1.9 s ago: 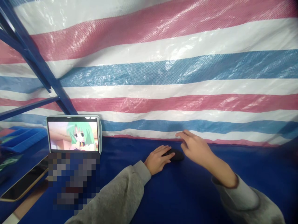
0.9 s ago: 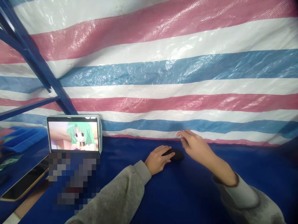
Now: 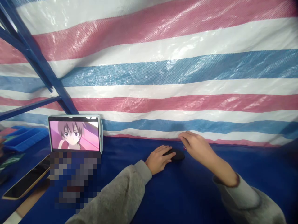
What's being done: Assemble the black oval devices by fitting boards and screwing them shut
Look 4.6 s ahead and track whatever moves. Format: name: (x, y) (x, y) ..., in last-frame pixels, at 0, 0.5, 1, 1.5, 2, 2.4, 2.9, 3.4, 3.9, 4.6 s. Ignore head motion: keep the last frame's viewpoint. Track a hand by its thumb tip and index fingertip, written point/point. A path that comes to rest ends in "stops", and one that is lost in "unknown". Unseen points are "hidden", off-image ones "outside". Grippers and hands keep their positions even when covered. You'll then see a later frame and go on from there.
small screwdriver with clear blue and red handle: (185, 141) (184, 141) (185, 141) (185, 141) (185, 140) (185, 141) (185, 141) (184, 140) (185, 140) (179, 171)
left hand: (172, 160)/(176, 154) (171, 160)/(176, 154) (171, 160)/(176, 154) (171, 160)/(176, 154) (171, 160)/(176, 154) (172, 160)/(176, 154) (171, 160)/(176, 154) (171, 161)/(176, 154) (171, 160)/(176, 154) (168, 158)/(173, 148)
right hand: (183, 138)/(179, 140) (184, 139)/(180, 139) (187, 140)/(179, 135) (187, 140)/(180, 135) (187, 140)/(180, 136) (186, 140)/(179, 136) (187, 140)/(180, 136) (185, 139)/(179, 136) (188, 139)/(179, 132) (189, 170)/(175, 168)

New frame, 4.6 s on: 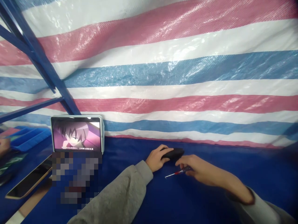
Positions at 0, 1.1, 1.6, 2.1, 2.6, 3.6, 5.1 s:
small screwdriver with clear blue and red handle: (181, 172) (177, 186) stops
small green and brown circuit board: hidden hidden (171, 161) (171, 161) (173, 163) (175, 152) (175, 153)
left hand: (169, 158)/(174, 149) (170, 170)/(171, 150) (166, 151)/(167, 143) (164, 150)/(164, 143) (172, 166)/(169, 159) (172, 155)/(175, 147) (173, 157)/(172, 147)
right hand: (190, 171)/(176, 168) (175, 165)/(173, 153) (180, 153)/(178, 147) (180, 154)/(178, 147) (180, 154)/(178, 148) (179, 156)/(178, 147) (178, 158)/(177, 149)

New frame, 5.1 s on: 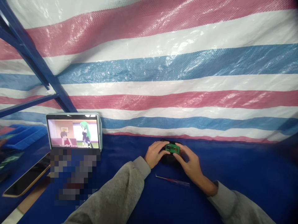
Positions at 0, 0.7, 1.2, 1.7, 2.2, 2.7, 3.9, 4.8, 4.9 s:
small green and brown circuit board: (173, 149) (174, 147) (174, 150) (170, 157) (172, 157) (171, 158) (171, 155) hidden hidden
left hand: (170, 153)/(170, 143) (169, 152)/(171, 143) (170, 153)/(171, 145) (167, 158)/(167, 154) (168, 159)/(169, 154) (168, 160)/(168, 156) (170, 156)/(168, 149) (172, 159)/(169, 142) (172, 162)/(169, 140)
right hand: (176, 154)/(175, 145) (178, 153)/(178, 144) (179, 152)/(179, 160) (183, 150)/(180, 157) (182, 150)/(179, 157) (182, 150)/(180, 155) (180, 145)/(180, 142) (177, 156)/(172, 144) (178, 156)/(172, 143)

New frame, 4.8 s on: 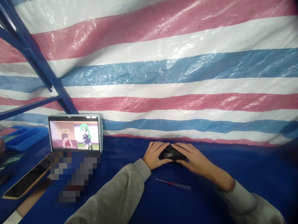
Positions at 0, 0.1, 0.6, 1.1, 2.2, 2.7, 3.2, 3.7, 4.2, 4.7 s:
small screwdriver with clear blue and red handle: (175, 184) (175, 184) (175, 184) (175, 184) (175, 184) (176, 175) (178, 143) (178, 143) (176, 144) (176, 138)
left hand: (173, 161)/(170, 144) (173, 165)/(170, 143) (171, 167)/(170, 142) (170, 167)/(170, 143) (170, 157)/(171, 148) (169, 154)/(171, 147) (167, 151)/(167, 148) (166, 150)/(166, 149) (166, 150)/(166, 150) (164, 148)/(166, 147)
right hand: (178, 159)/(173, 146) (179, 159)/(173, 146) (177, 162)/(170, 150) (178, 163)/(170, 151) (179, 155)/(182, 159) (184, 177)/(183, 175) (180, 142)/(180, 145) (180, 143)/(179, 145) (179, 144)/(176, 143) (177, 136)/(178, 137)

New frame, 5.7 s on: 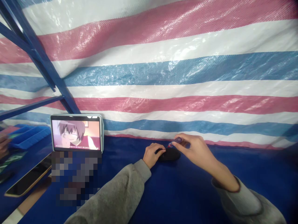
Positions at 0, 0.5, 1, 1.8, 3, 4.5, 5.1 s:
small screwdriver with clear blue and red handle: (175, 143) (175, 143) (175, 144) (184, 138) (188, 144) stops
black oval device cover: (169, 154) (169, 154) (170, 154) (172, 154) (177, 157) stops
left hand: (166, 150)/(165, 150) (166, 150)/(166, 151) (166, 151)/(166, 151) (172, 161)/(175, 153) (173, 163)/(178, 154) stops
right hand: (175, 143)/(175, 145) (176, 143)/(176, 145) (173, 144)/(173, 146) (183, 137)/(186, 140) (186, 138)/(182, 134) (187, 140)/(183, 140) (188, 141)/(186, 144)

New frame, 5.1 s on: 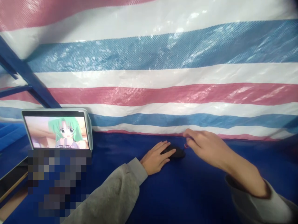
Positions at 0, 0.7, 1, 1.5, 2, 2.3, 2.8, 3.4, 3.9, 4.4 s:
right hand: (187, 137)/(185, 139) (188, 137)/(186, 138) (186, 135)/(186, 137) (186, 134)/(185, 137) (184, 133)/(180, 134) (186, 133)/(182, 134) (186, 134)/(185, 138) (186, 136)/(183, 138) (187, 134)/(187, 137) (188, 136)/(184, 136)

